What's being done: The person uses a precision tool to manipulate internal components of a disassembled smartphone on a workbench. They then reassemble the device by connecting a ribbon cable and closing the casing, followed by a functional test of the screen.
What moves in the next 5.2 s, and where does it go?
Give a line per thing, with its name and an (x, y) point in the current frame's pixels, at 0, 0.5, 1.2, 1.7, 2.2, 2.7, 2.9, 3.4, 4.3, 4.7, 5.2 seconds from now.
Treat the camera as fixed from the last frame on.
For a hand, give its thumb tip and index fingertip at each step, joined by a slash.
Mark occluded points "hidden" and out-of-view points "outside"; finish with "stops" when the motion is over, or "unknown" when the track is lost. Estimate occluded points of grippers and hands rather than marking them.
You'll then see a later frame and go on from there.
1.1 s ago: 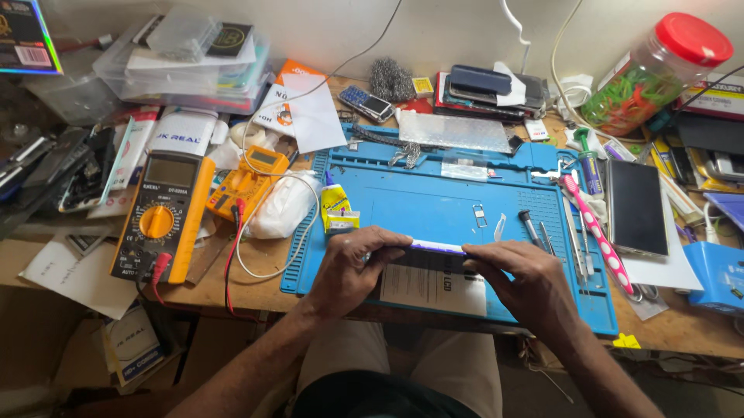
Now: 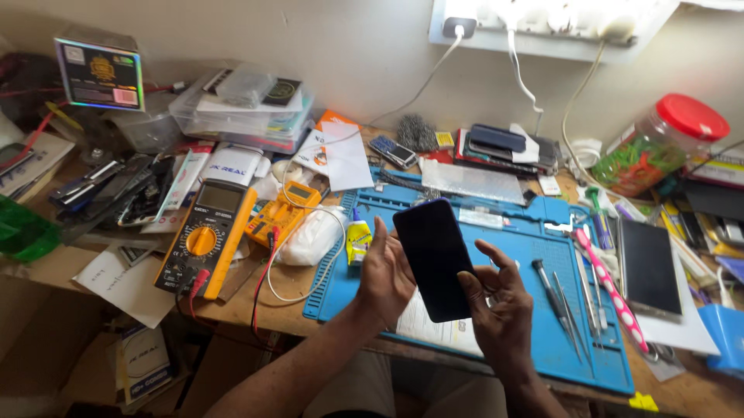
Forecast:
blue-edged smartphone: (436, 260) (430, 226) (437, 203) (430, 201) (447, 223) (433, 209) (438, 215) (450, 224) (460, 280) stops
left hand: (380, 218)/(424, 218) (379, 177)/(452, 190) (393, 157)/(459, 172) (390, 157)/(451, 169) (419, 171)/(472, 189) (398, 163)/(448, 172) (406, 168)/(450, 181) (454, 203)/(455, 188) (463, 288)/(472, 271) (459, 282)/(475, 271) (464, 290)/(471, 271)
right hand: (461, 279)/(479, 246) (519, 204)/(539, 190) (499, 194)/(494, 181) (459, 226)/(480, 188) (519, 187)/(530, 160) (507, 261)/(508, 257) (494, 257)/(505, 256) (502, 246)/(502, 246) (502, 274)/(498, 255) (494, 274)/(490, 254) (494, 276)/(494, 252)

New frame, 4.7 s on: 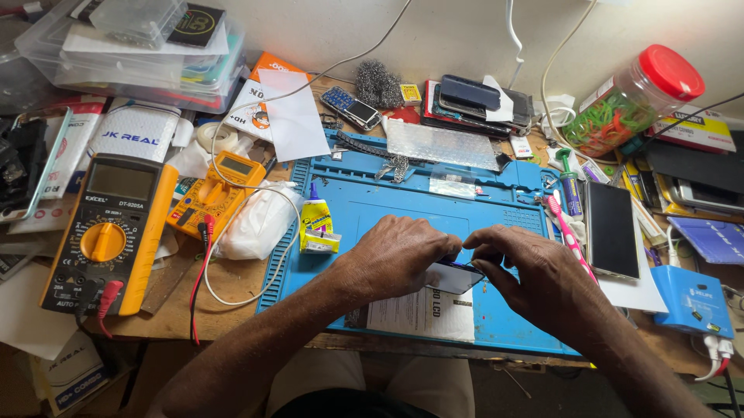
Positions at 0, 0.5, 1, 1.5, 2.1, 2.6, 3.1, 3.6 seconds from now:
blue-edged smartphone: (436, 274) (436, 276) (433, 276) (437, 281) (454, 289) (454, 290) (454, 289) (466, 250)
left hand: (434, 273)/(452, 259) (440, 282)/(447, 259) (438, 286)/(444, 261) (439, 281)/(447, 263) (446, 291)/(456, 277) (449, 294)/(456, 277) (448, 287)/(461, 276) (478, 255)/(485, 230)
right hand: (476, 268)/(472, 245) (474, 268)/(475, 240) (471, 281)/(469, 264) (479, 287)/(473, 272) (489, 287)/(476, 281) (485, 288)/(476, 282) (482, 294)/(477, 285) (515, 263)/(511, 223)

